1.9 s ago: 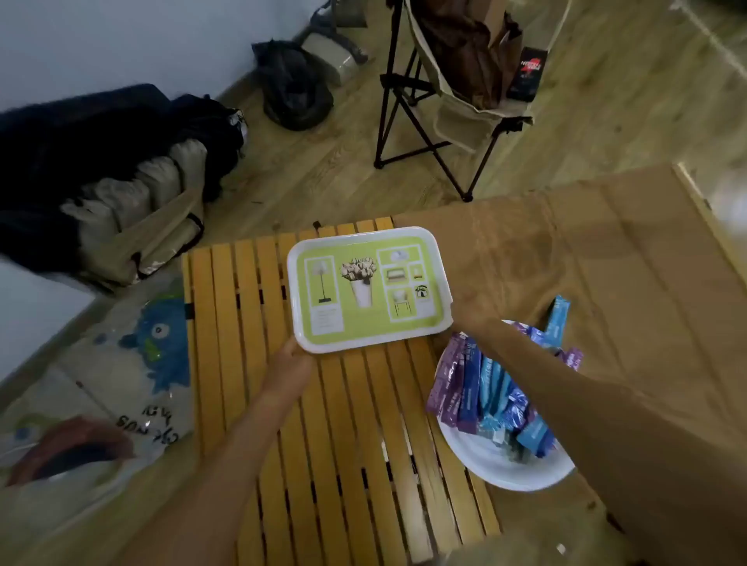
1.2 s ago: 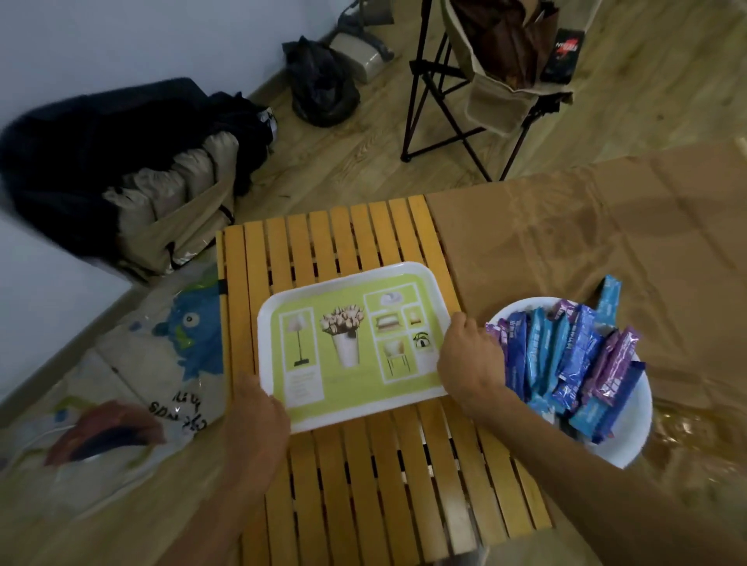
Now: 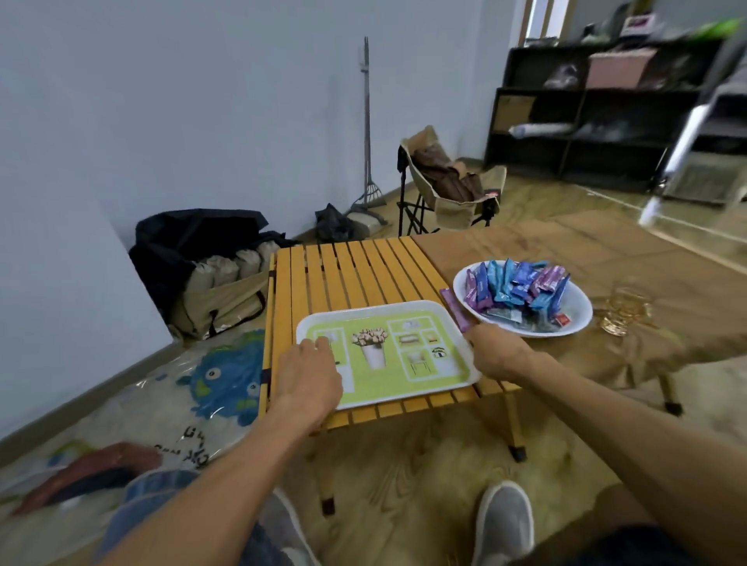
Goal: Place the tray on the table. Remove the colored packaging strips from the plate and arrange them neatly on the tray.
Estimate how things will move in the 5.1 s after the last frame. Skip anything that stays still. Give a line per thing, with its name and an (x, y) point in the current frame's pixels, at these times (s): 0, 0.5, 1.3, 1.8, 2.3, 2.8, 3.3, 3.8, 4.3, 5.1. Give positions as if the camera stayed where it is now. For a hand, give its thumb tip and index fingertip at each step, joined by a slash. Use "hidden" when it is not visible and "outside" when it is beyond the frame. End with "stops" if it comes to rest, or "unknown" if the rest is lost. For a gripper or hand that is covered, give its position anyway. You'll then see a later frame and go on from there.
white tray with green print: (385, 352) (370, 326) stops
purple stick packet: (455, 309) (453, 312) (436, 323) (420, 354) (424, 358) (429, 338) stops
dark blue stick packet: (482, 285) (482, 285) (482, 285) (478, 271) (472, 277) (421, 340) (426, 336) (429, 330) (423, 324) (423, 324)
purple stick packet: (470, 288) (470, 288) (470, 288) (470, 288) (470, 288) (470, 288) (483, 288) (483, 275) (402, 342) (427, 344)
left hand: (332, 366)/(323, 339) (375, 352)/(371, 322) (390, 324)/(393, 309) (410, 350)/(408, 349) (417, 364)/(410, 359) (426, 342)/(424, 331) (431, 353)/(435, 333) (433, 358)/(441, 336) (431, 357)/(439, 330) (423, 368)/(427, 354)
right hand: (479, 349)/(466, 339) (466, 332)/(459, 336) (459, 339)/(449, 328) (477, 282)/(482, 292) (492, 285)/(492, 291) (438, 335)/(440, 340) (489, 282)/(496, 296) (490, 278)/(493, 289) (435, 325)/(429, 331) (473, 298)/(482, 306)

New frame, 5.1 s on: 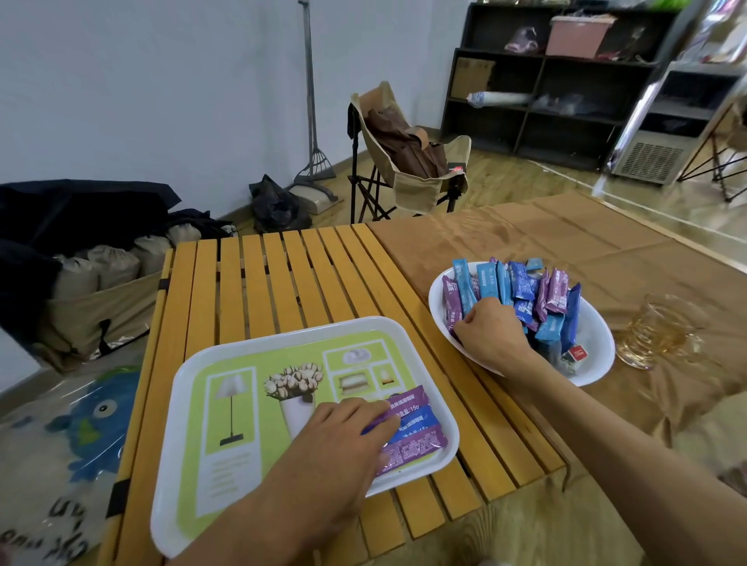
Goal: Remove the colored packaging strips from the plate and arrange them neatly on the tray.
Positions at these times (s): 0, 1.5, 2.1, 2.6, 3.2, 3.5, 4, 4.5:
light blue stick packet: (463, 285) (463, 288) (365, 343) (372, 369) stops
purple stick packet: (452, 301) (452, 301) (452, 301) (452, 301) (455, 299) (394, 293) (351, 361) (379, 363)
light blue stick packet: (487, 281) (487, 281) (487, 281) (487, 281) (487, 281) (487, 281) (487, 281) (482, 305)
left hand: (396, 461)/(400, 426) (406, 439)/(390, 368) (406, 440)/(393, 371) (405, 449)/(377, 360) (405, 446)/(377, 365) (405, 446)/(378, 365) (407, 430)/(380, 351) (396, 436)/(360, 355)
right hand: (459, 321)/(470, 332) (477, 300)/(487, 304) (405, 335)/(406, 338) (400, 349)/(396, 348) (471, 317)/(476, 321) (432, 304)/(436, 309) (382, 346)/(378, 345) (490, 307)/(495, 313)

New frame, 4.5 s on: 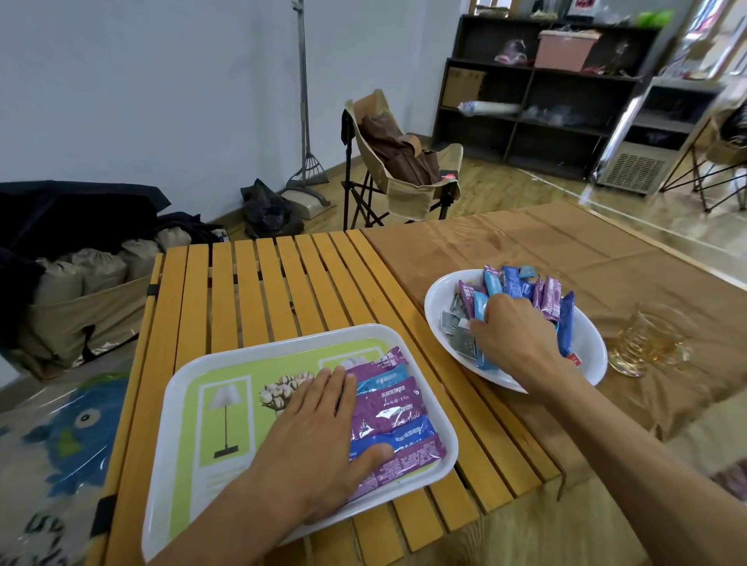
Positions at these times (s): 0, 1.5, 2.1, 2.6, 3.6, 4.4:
light blue stick packet: (481, 315) (371, 360) stops
purple stick packet: (467, 298) (467, 298) (454, 302) (341, 349) (350, 351) (350, 351)
light blue stick packet: (493, 282) (493, 282) (493, 282) (493, 282) (481, 290) (327, 341)
left hand: (394, 447)/(356, 363) (389, 425)/(355, 358) (389, 427)/(354, 359) (391, 419)/(360, 356) stops
right hand: (485, 315)/(490, 321) (431, 309)/(424, 321) (467, 326)/(474, 323) (373, 341)/(360, 331) (476, 311)/(491, 313) (368, 321)/(363, 310)

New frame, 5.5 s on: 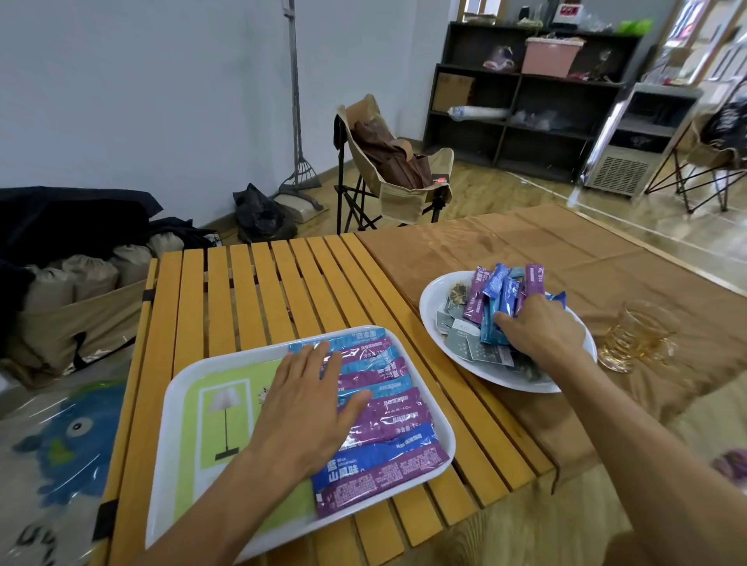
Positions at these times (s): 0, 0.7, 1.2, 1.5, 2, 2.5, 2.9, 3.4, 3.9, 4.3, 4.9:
light blue stick packet: (517, 273) hidden hidden hidden (484, 254) (398, 374) (404, 443) (412, 466) stops
purple stick packet: (535, 280) (535, 280) (535, 280) (535, 280) (535, 280) (535, 280) (535, 280) (535, 280) (543, 303) (531, 301) (411, 410)
left hand: (372, 387)/(340, 339) (403, 404)/(386, 355) (402, 411)/(390, 355) (404, 409)/(386, 357) (404, 448)/(388, 365) (404, 458)/(348, 345) (395, 450)/(383, 440) (397, 471)/(380, 453) (401, 469)/(388, 457) (401, 464)/(389, 455) (411, 471)/(399, 413)
right hand: (506, 313)/(526, 320) (510, 286)/(515, 296) (520, 288)/(517, 283) (525, 279)/(518, 277) (533, 232)/(512, 243) (451, 361)/(436, 351) (436, 420)/(432, 410) (440, 428)/(440, 420) (533, 316)/(552, 334) (541, 315)/(544, 332) (417, 390)/(415, 389)

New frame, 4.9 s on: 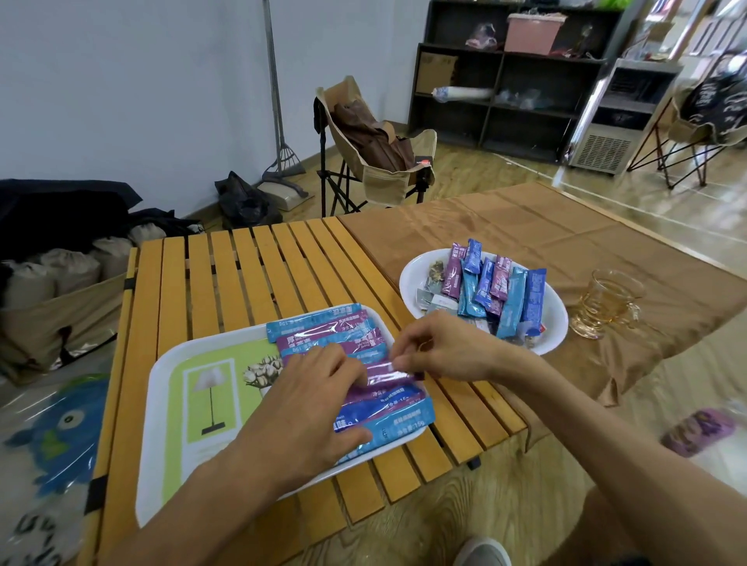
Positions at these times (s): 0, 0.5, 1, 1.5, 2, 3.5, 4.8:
purple stick packet: (383, 375) (376, 377) (372, 386) stops
light blue stick packet: (512, 302) (513, 300) (514, 298) (386, 302) (352, 369) (365, 366) (376, 370)
dark blue stick packet: (533, 302) (533, 302) (533, 302) (533, 302) (533, 302) (522, 325) (357, 353)
left hand: (388, 434)/(376, 381) (384, 423)/(383, 373) (384, 426)/(385, 377) (386, 424)/(387, 374) (385, 425)/(387, 376) (381, 434)/(372, 367) (373, 418)/(355, 351)
right hand: (395, 361)/(393, 360) (471, 292)/(467, 302) (512, 307)/(523, 309) (416, 300)/(411, 302) (354, 354)/(352, 355) (518, 312)/(529, 320) (411, 293)/(399, 292)

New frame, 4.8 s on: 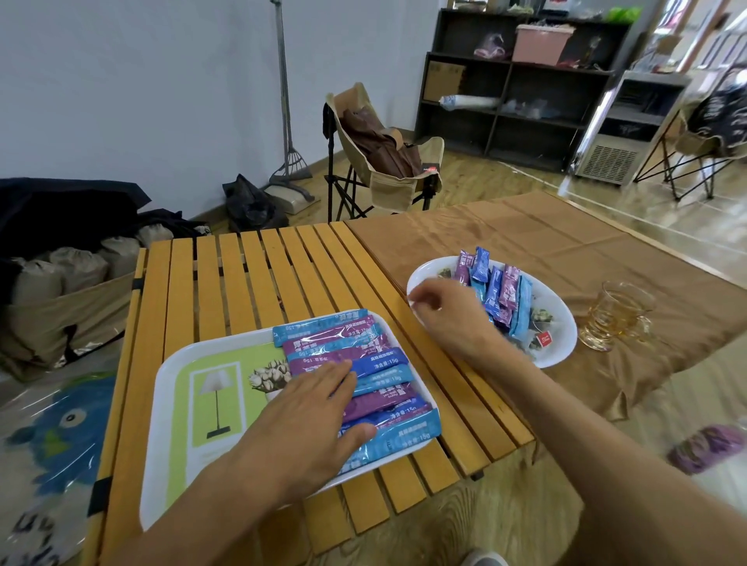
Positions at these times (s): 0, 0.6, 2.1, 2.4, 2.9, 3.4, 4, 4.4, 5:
purple stick packet: (509, 287) (509, 285) (394, 402) stops
dark blue stick packet: (493, 291) (493, 291) (493, 291) (498, 285) (432, 251) (338, 336) (364, 349) stops
light blue stick packet: (479, 292) (479, 292) (479, 292) (479, 292) (479, 292) (479, 292) (477, 291) (476, 291) (334, 309)
left hand: (381, 426)/(362, 357) (375, 427)/(361, 359) (399, 440)/(401, 385) (397, 436)/(399, 388) (397, 432)/(401, 392) (399, 420)/(394, 374) (379, 401)/(351, 352) stops
right hand: (420, 300)/(407, 299) (505, 294)/(518, 314) (481, 306)/(493, 319) (487, 300)/(506, 314) (455, 277)/(455, 285) (382, 311)/(378, 316) (436, 287)/(426, 295) (472, 313)/(487, 312) (371, 309)/(370, 307)

